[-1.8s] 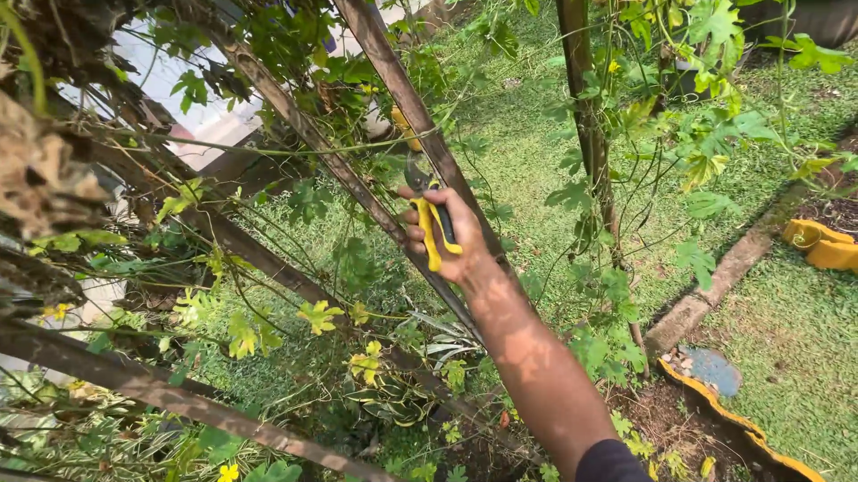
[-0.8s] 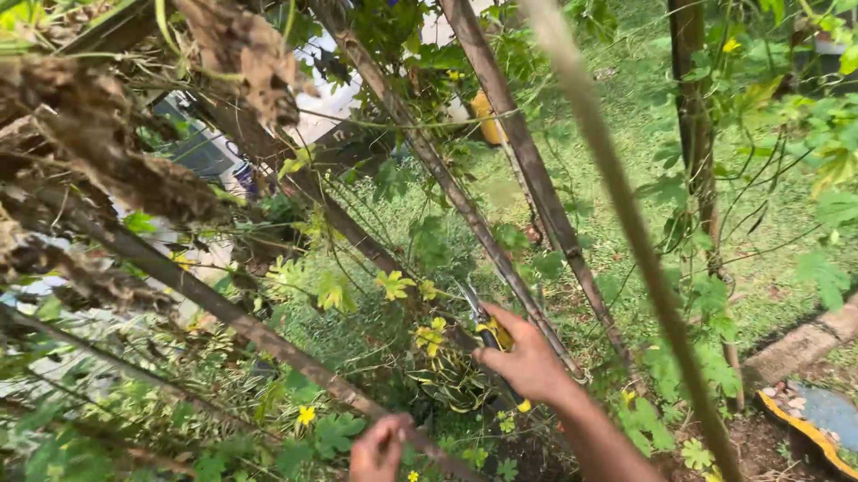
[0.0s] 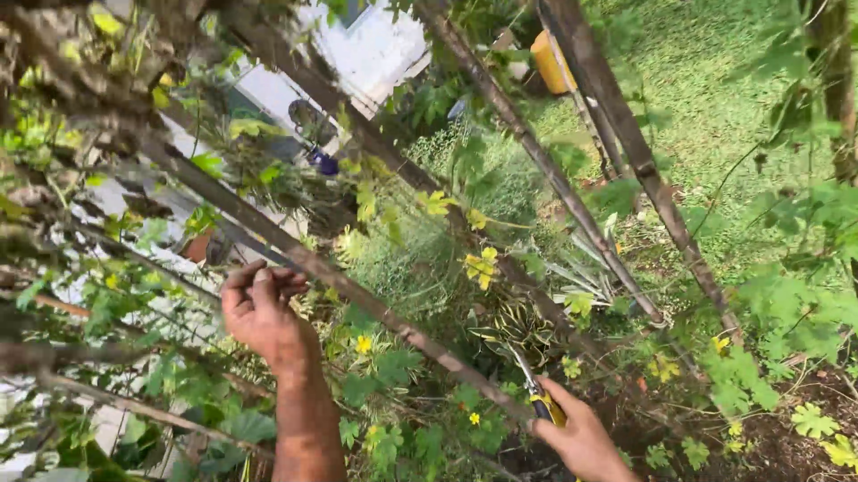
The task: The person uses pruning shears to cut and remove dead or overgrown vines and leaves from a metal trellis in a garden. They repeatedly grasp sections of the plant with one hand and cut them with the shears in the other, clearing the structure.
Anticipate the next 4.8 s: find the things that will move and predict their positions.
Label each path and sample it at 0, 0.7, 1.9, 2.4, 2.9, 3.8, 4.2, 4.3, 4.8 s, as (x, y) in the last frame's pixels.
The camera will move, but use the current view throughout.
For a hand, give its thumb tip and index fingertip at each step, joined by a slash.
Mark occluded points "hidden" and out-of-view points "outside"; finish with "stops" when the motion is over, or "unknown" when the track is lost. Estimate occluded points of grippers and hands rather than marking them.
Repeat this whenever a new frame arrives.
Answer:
yellow and black pruning shears: (539, 398) (557, 441) (569, 461) (569, 460) (570, 466) (580, 468) outside outside outside
left hand: (258, 272)/(256, 266) (320, 131)/(321, 120) (450, 133)/(447, 127) (434, 150)/(443, 152) (512, 218)/(500, 203) (519, 272)/(525, 265) (554, 300)/(557, 287) (549, 266)/(553, 255) (528, 199)/(527, 191)
right hand: (536, 427)/(537, 384) (550, 467)/(559, 426) outside/(568, 449) outside/(574, 448) outside/(572, 457) outside/(579, 459) outside outside outside

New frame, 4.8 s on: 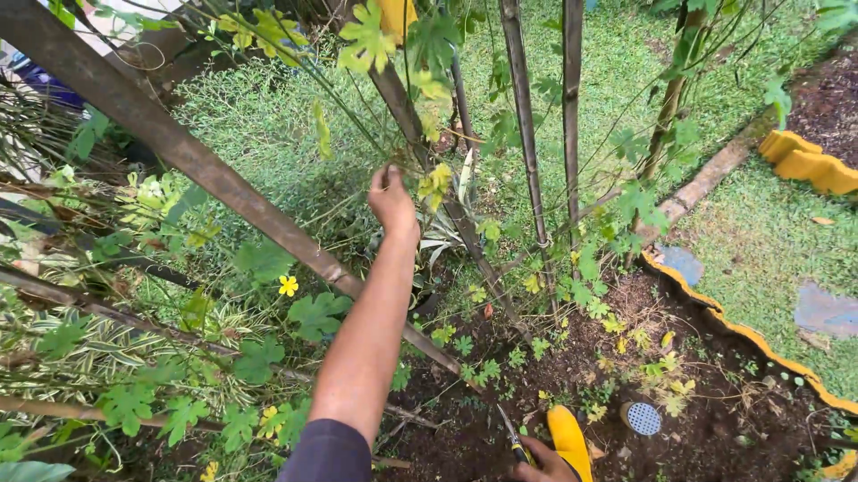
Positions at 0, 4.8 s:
left hand: (397, 169)/(395, 160) (132, 307)/(123, 287)

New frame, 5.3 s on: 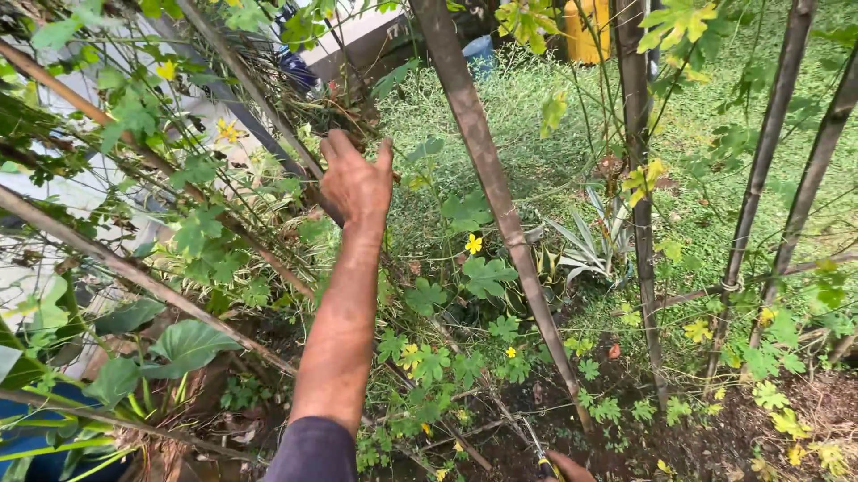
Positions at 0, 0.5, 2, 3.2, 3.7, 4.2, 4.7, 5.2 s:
yellow and black pruning shears: (543, 462) hidden (414, 325) (461, 380) (507, 438) (476, 369) (483, 368) (518, 355)
dry brown vine piece: hidden (355, 133) (327, 257) hidden hidden hidden hidden hidden
left hand: (386, 147)/(345, 144) (388, 160)/(376, 153) (334, 284)/(339, 281) (388, 439)/(390, 426) (424, 257)/(423, 261) (402, 290)/(401, 269) (447, 392)/(457, 378) (481, 323)/(454, 301)

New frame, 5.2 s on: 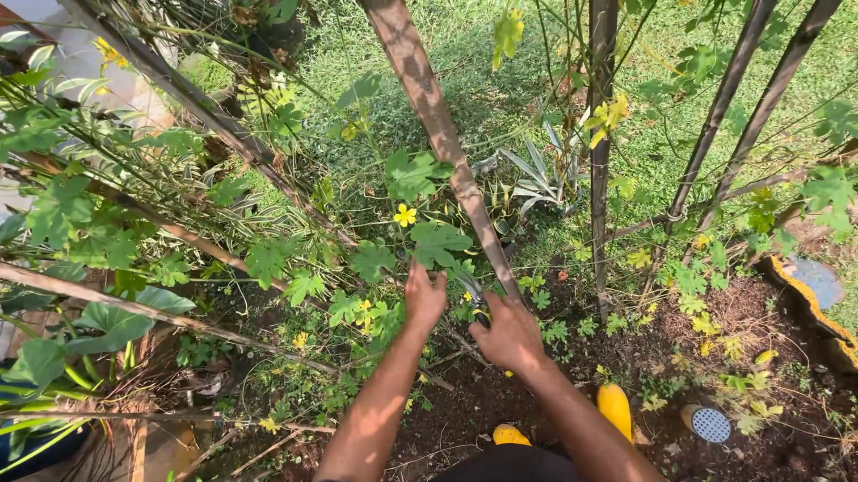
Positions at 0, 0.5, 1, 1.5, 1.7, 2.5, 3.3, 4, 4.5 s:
yellow and black pruning shears: (480, 308) (431, 286) (534, 372) (542, 416) (526, 409) (469, 359) (421, 333) (555, 447) (548, 460)
left hand: (441, 275)/(412, 254) (447, 311)/(433, 292) (436, 335)/(440, 321) (436, 272)/(429, 262) (443, 283)/(439, 281) (438, 307)/(434, 309) (413, 356)/(417, 351) outside (473, 410)/(472, 398)
right hand: (476, 326)/(490, 288) (433, 300)/(448, 283) (524, 383)/(536, 361) (535, 426)/(544, 410) (522, 406)/(522, 401) (465, 343)/(445, 334) (430, 349)/(413, 341) (544, 438)/(546, 449) (544, 470)/(549, 478)

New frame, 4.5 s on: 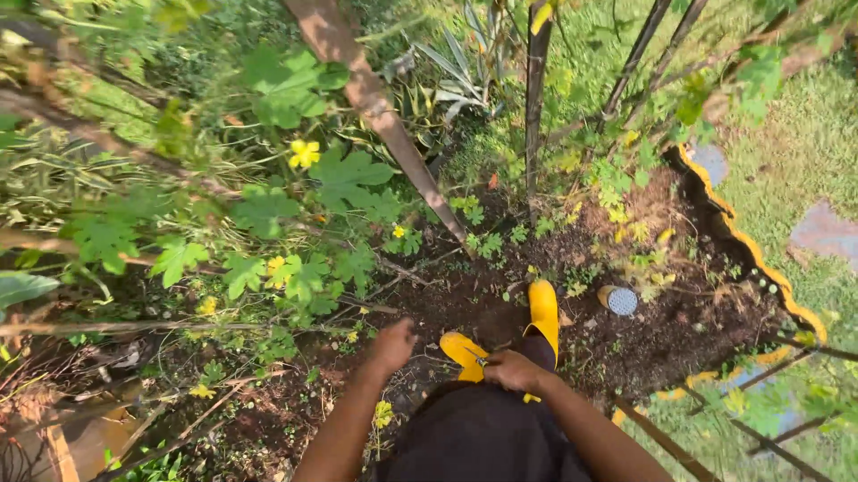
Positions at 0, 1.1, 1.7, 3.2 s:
yellow and black pruning shears: (489, 366) (502, 338) (413, 295) (490, 335)
left hand: (412, 338)/(409, 325) (417, 337)/(418, 338) (431, 386)/(432, 383) (389, 474)/(386, 475)
right hand: (486, 376)/(492, 380) (497, 348)/(499, 343) (410, 308)/(414, 279) (482, 346)/(499, 335)

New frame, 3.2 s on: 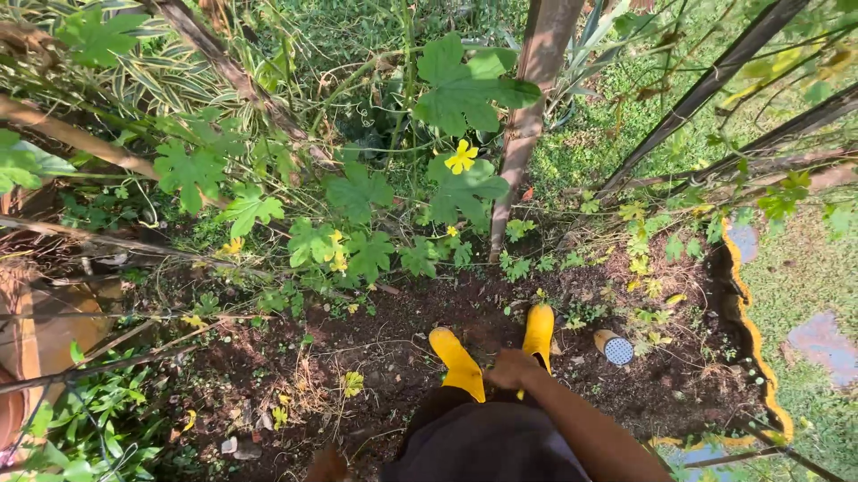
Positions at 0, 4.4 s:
left hand: (345, 468)/(341, 468) (33, 23)/(21, 16)

